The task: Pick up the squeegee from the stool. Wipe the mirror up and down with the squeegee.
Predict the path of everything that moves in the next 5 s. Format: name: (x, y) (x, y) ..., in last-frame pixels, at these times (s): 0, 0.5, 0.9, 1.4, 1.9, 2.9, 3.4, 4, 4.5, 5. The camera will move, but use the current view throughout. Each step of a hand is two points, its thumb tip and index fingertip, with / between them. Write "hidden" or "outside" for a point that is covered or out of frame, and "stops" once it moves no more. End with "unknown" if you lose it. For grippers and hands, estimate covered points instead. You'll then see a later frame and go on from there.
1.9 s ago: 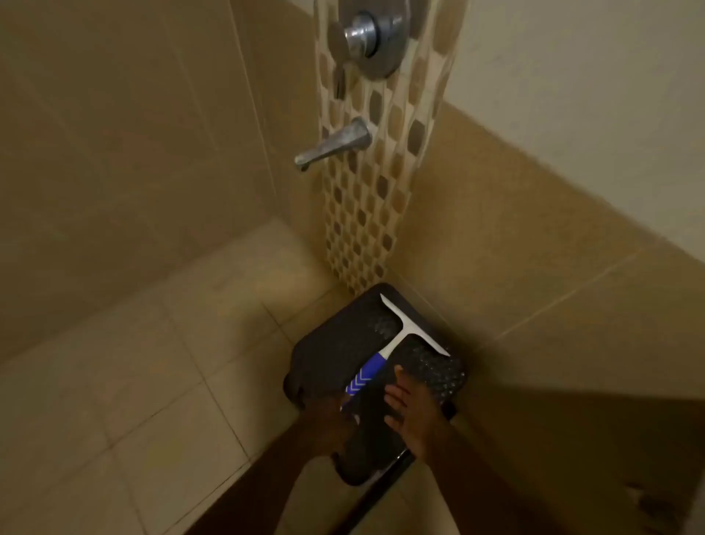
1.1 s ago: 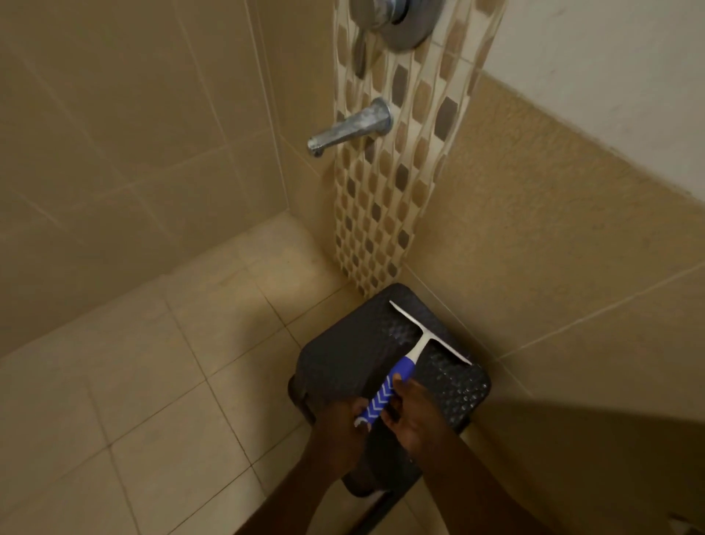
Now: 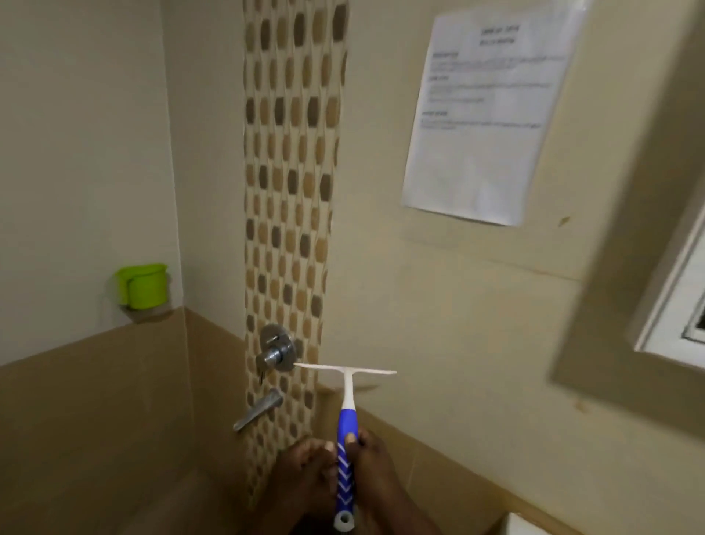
blue and white squeegee: (348, 415) (460, 291) outside outside outside outside outside outside outside outside
left hand: (331, 455)/(336, 467) (470, 313)/(476, 316) outside unknown
right hand: (346, 437)/(338, 447) (477, 317)/(452, 331) outside unknown

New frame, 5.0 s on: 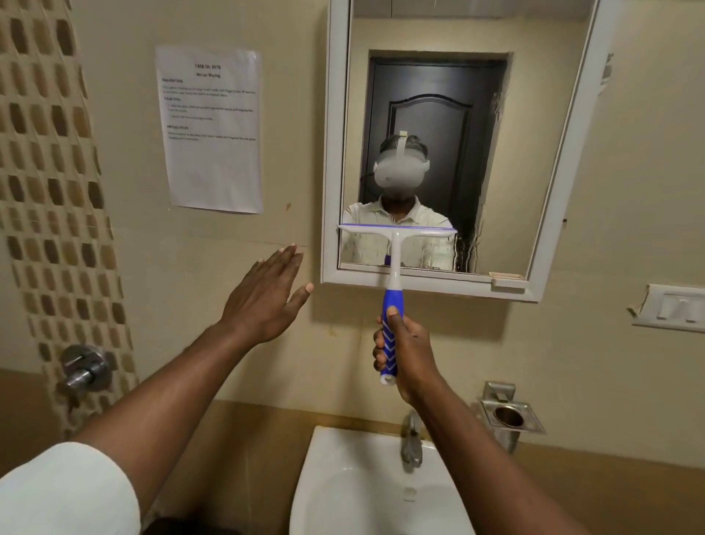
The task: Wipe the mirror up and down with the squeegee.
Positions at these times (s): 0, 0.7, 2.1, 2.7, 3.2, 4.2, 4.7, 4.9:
blue and white squeegee: (393, 291) (388, 330) (499, 27) (481, 125) (463, 244) (461, 315) (554, 21) (570, 0)
left hand: (308, 283)/(298, 248) (301, 322)/(294, 285) (360, 125)/(352, 67) (376, 177)/(371, 129) (369, 255)/(365, 210) (372, 294)/(369, 251) (411, 92)/(406, 30) (407, 95)/(402, 32)
right hand: (388, 307)/(375, 322) (383, 348)/(369, 363) (497, 50)/(471, 76) (476, 147)/(456, 163) (461, 263)/(441, 276) (460, 332)/(444, 346) (555, 44)/(521, 74) (571, 25)/(535, 56)

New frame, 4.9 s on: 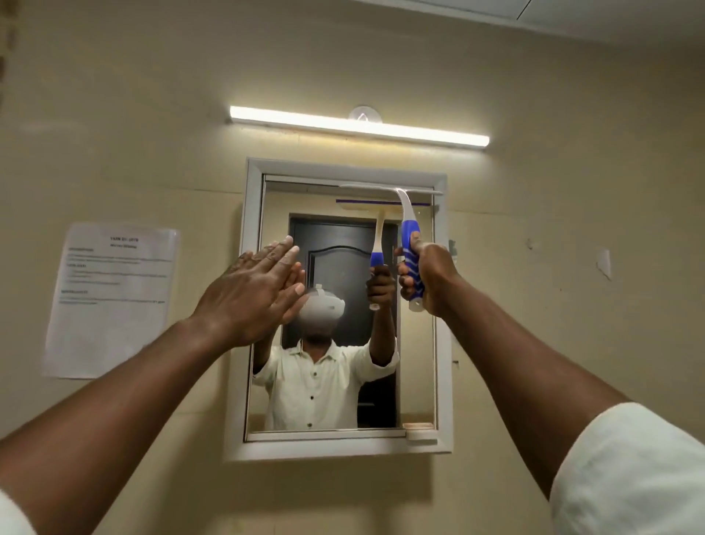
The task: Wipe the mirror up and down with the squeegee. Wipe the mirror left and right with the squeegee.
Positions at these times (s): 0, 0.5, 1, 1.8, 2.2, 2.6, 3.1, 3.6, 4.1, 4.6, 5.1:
blue and white squeegee: (410, 225) (402, 225) (400, 230) (400, 291) (399, 331) (400, 383) (400, 454) (405, 476) (396, 444) (322, 223) (319, 225)
left hand: (301, 286)/(297, 239) (305, 290)/(301, 242) (301, 309)/(297, 262) (294, 355)/(290, 306) (290, 392)/(287, 342) (289, 430)/(288, 378) (278, 483)/(276, 427) (274, 491)/(273, 434) (264, 461)/(264, 403) (245, 262)/(235, 219) (223, 269)/(215, 223)
right hand: (414, 238)/(396, 255) (406, 237)/(389, 257) (405, 243)/(390, 260) (401, 306)/(386, 323) (400, 348)/(387, 365) (402, 400)/(387, 421) (402, 474)/(384, 497) (405, 495)/(397, 528) (383, 469)/(394, 485) (355, 238)/(347, 215) (343, 238)/(338, 213)

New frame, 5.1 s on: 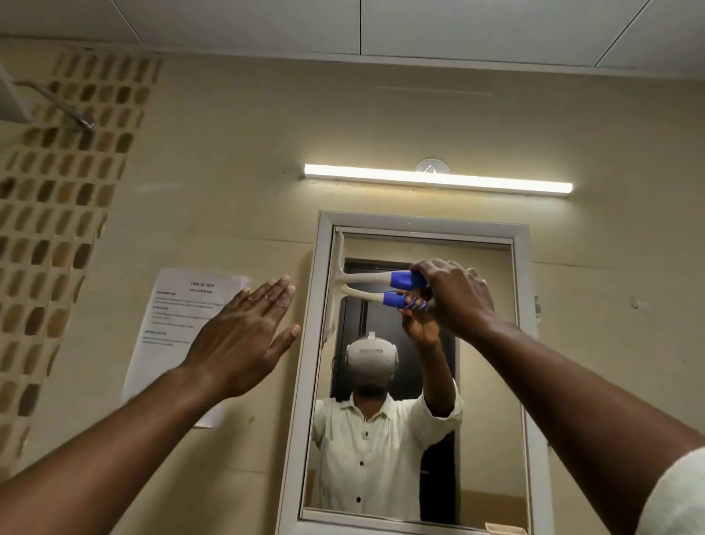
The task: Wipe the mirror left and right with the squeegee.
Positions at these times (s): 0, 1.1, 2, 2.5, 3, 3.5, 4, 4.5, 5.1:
blue and white squeegee: (390, 279) (494, 280) (594, 286) (451, 323) (390, 347) (420, 358) (540, 375) (613, 387) (478, 410)
left hand: (296, 326)/(290, 276) (396, 358)/(387, 307) (487, 382)/(480, 337) (355, 380)/(344, 329) (283, 385)/(277, 336) (318, 395)/(311, 346) (435, 408)/(422, 356) (490, 414)/(477, 364) (375, 416)/(364, 368)
right hand: (416, 294)/(411, 267) (539, 289)/(517, 260) (649, 293)/(621, 277) (486, 344)/(472, 314) (416, 359)/(407, 331) (444, 373)/(437, 341) (588, 395)/(561, 360) (683, 411)/(638, 373) (516, 432)/(495, 395)

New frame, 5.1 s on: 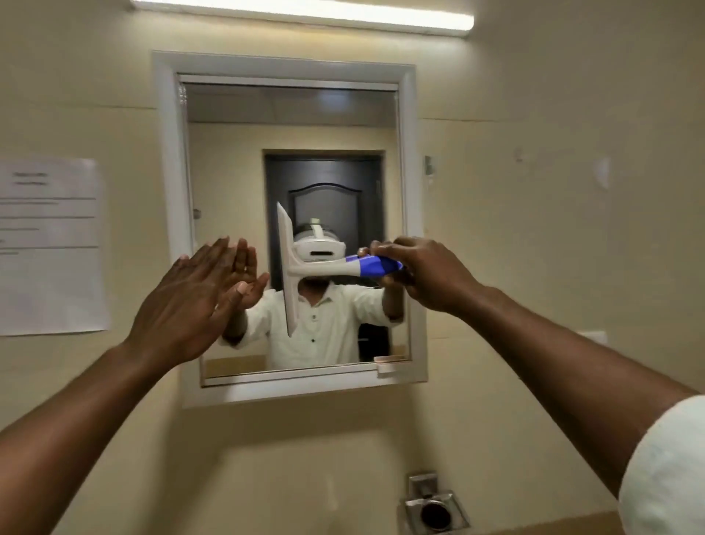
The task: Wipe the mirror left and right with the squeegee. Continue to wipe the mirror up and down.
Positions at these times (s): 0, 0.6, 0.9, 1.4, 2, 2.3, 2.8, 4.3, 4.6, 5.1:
blue and white squeegee: (357, 267) (271, 307) (276, 311) (350, 314) (477, 301) (483, 299) (481, 283) (352, 138) (350, 135) (354, 156)
left hand: (242, 284)/(232, 241) (123, 314)/(112, 268) (146, 312)/(137, 266) (211, 309)/(203, 266) (346, 305)/(337, 264) (367, 306)/(357, 265) (328, 314)/(319, 270) (266, 179)/(258, 125) (259, 199)/(249, 143) (251, 222)/(240, 170)
right hand: (390, 280)/(373, 251) (302, 319)/(285, 290) (307, 322)/(291, 293) (381, 327)/(364, 298) (526, 314)/(494, 289) (527, 309)/(499, 284) (515, 297)/(502, 274) (338, 163)/(362, 149) (337, 160)/(360, 147) (341, 184)/(358, 176)

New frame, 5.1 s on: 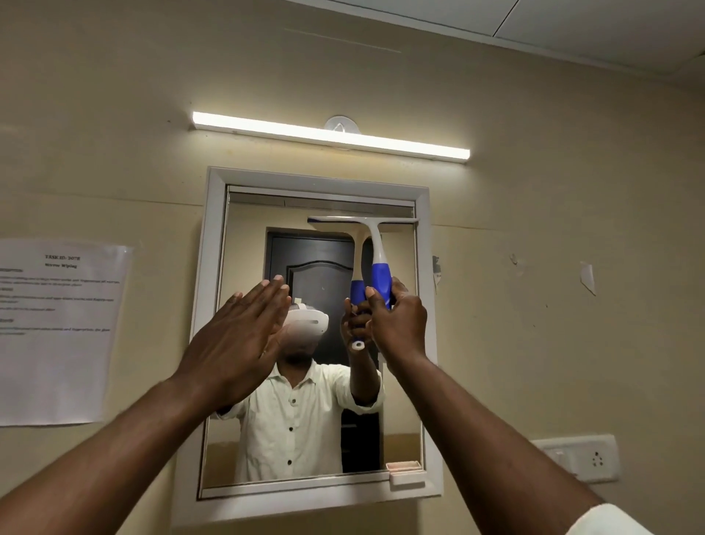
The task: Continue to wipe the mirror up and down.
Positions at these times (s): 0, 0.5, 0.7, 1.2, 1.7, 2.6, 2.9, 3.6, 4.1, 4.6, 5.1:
blue and white squeegee: (380, 264) (380, 314) (382, 343) (381, 449) (385, 534) (340, 301) (321, 240) (307, 237) (297, 299) (297, 427) outside
left hand: (289, 327)/(282, 276) (284, 371)/(276, 323) (271, 401)/(266, 346) (254, 471)/(251, 405) (259, 528)/(256, 455) (253, 335)/(250, 280) (248, 306)/(244, 250) (234, 319)/(231, 266) (217, 354)/(213, 295) (197, 429)/(197, 366) (172, 530)/(180, 449)
right hand: (368, 289)/(382, 279) (367, 339)/(372, 336) (371, 372)/(375, 363) (368, 486)/(380, 461) outside (325, 330)/(339, 313) (303, 264)/(318, 259) (290, 260)/(311, 250) (282, 327)/(291, 320) (277, 463)/(294, 443) outside

